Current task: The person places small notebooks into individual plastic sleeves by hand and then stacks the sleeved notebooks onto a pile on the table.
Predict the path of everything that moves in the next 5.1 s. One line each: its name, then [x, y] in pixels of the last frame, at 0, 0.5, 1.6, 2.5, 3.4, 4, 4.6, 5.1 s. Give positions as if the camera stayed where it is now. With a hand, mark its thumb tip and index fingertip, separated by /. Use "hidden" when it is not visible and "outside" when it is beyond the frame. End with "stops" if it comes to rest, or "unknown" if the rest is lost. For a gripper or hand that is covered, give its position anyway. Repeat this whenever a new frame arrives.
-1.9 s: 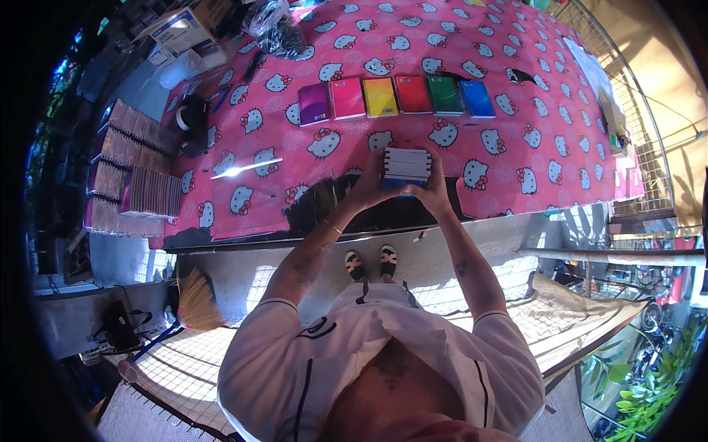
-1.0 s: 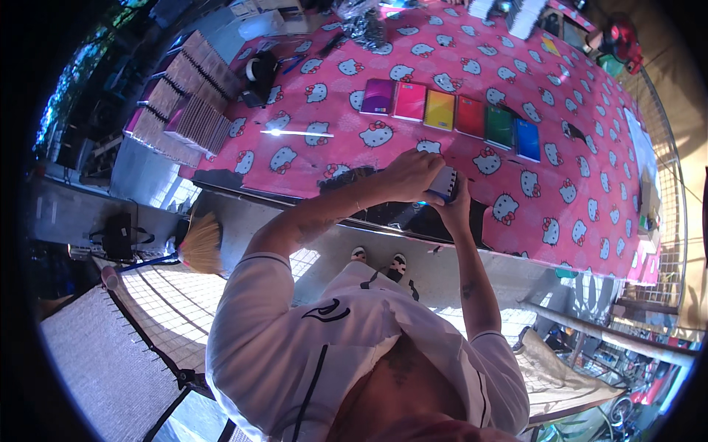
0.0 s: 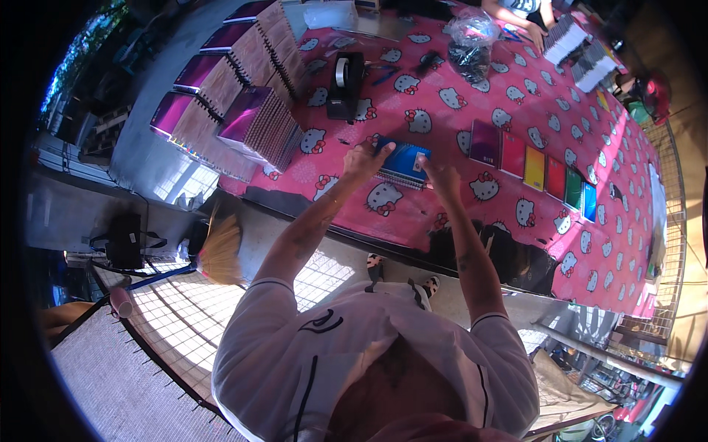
clear plastic sleeve: [394, 183] [394, 194] [396, 167] [400, 155] [399, 162] stops
left hand: [393, 147]/[374, 148] [364, 204]/[361, 197] [374, 134]/[374, 131] [407, 129]/[408, 124] [399, 167]/[403, 163] [401, 162]/[407, 157] [403, 169]/[405, 155] [402, 167]/[404, 162]
right hand: [422, 158]/[425, 169] [414, 216]/[416, 209] [380, 195]/[389, 169] [382, 197]/[388, 169] [385, 197]/[388, 176] [409, 180]/[415, 164] [418, 123]/[415, 106] [398, 200]/[405, 172]

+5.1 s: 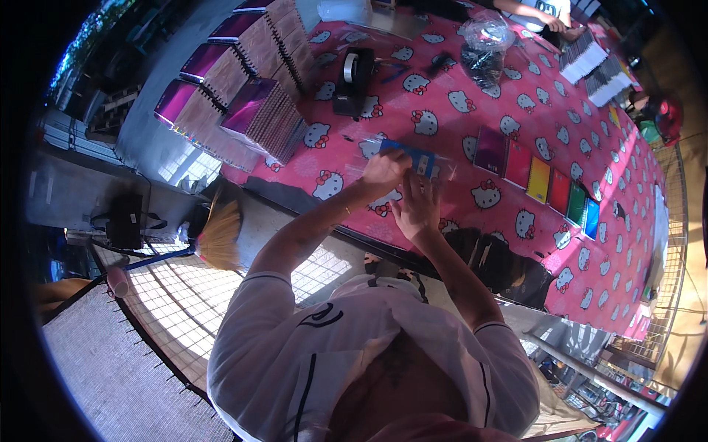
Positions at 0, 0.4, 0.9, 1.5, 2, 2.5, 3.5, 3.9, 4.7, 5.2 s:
left hand: [406, 168]/[407, 163] [401, 175]/[411, 168] [343, 92]/[342, 92] [371, 130]/[366, 131] [399, 167]/[381, 165] [379, 160]/[382, 149] [340, 100]/[343, 100] [368, 131]/[373, 120] [422, 142]/[427, 121] [409, 123]/[407, 109]
right hand: [398, 201]/[407, 173] [412, 186]/[417, 166] [412, 185]/[414, 167] [411, 188]/[413, 169] [405, 181]/[413, 163] [448, 121]/[431, 138] [397, 156]/[397, 141] [397, 161]/[401, 142] [413, 156]/[420, 131] [409, 149]/[411, 126]

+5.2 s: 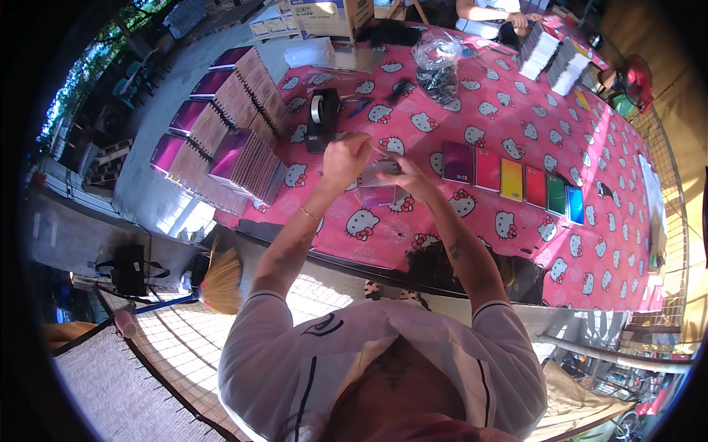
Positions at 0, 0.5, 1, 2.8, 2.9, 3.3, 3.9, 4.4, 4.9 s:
stack of small spiral notebooks: [377, 185] [372, 191] [379, 188] [386, 180] [387, 177] [369, 198] [379, 194] stops
clear plastic sleeve: [377, 182] [372, 189] [379, 186] [386, 180] [387, 177] [371, 197] [379, 189] stops
left hand: [371, 151]/[368, 138] [365, 199]/[367, 178] [371, 160]/[367, 144] [386, 189]/[369, 160] [382, 194]/[365, 165] [371, 219]/[355, 180] [380, 202]/[365, 171] [311, 130]/[311, 130] [313, 153]/[312, 145]
right hand: [375, 174]/[376, 153] [381, 192]/[378, 181] [388, 172]/[395, 154] [379, 203]/[363, 201] [385, 199]/[370, 195] [391, 192]/[390, 177] [382, 195]/[393, 174] [366, 206]/[367, 186] [361, 202]/[366, 185]

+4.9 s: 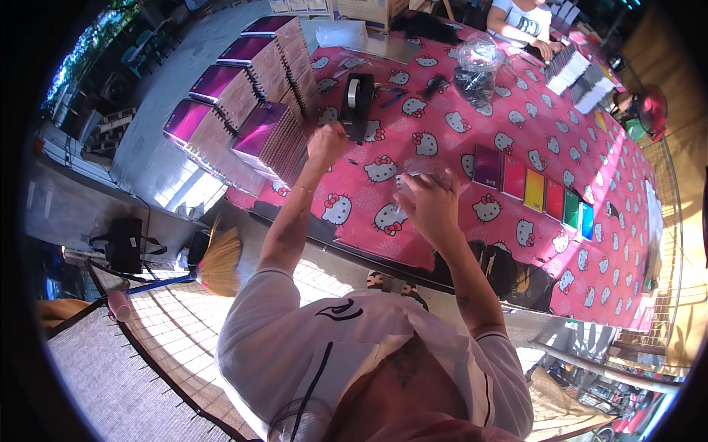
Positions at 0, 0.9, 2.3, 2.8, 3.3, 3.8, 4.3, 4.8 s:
stack of small spiral notebooks: [415, 188] [410, 188] [410, 186] [408, 188] [411, 188] [404, 173] [269, 102] [259, 122]
clear plastic sleeve: [417, 182] [410, 188] [410, 184] [408, 188] [411, 188] [404, 173] [269, 102] [259, 122]
left hand: [341, 138]/[340, 130] [422, 183]/[429, 157] [404, 163]/[398, 154] [334, 128]/[335, 125] [402, 178]/[398, 169] [398, 203]/[396, 175] [283, 121]/[277, 85] [518, 246]/[528, 226]
right hand: [399, 196]/[406, 179] [418, 186]/[417, 164] [417, 187]/[419, 162] [416, 186]/[419, 163] [416, 186]/[421, 160] [405, 177]/[415, 159] [407, 205]/[406, 190] [564, 222]/[569, 213]

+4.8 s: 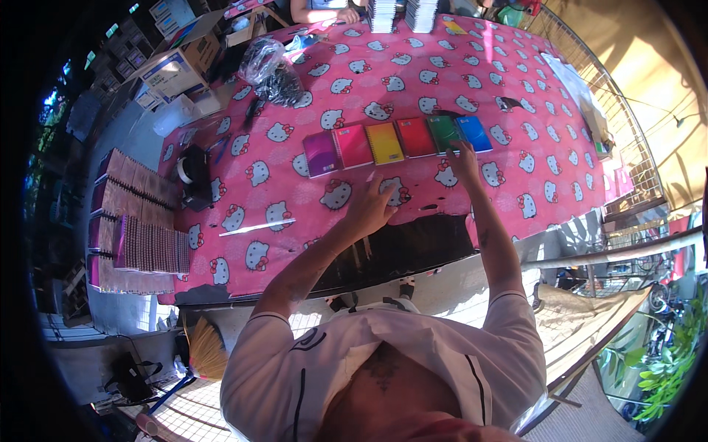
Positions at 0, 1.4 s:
green notebook: [444, 133] [469, 203]
left hand: [393, 212]/[392, 187] [464, 198]/[470, 171]
right hand: [447, 154]/[449, 142] [489, 177]/[485, 172]

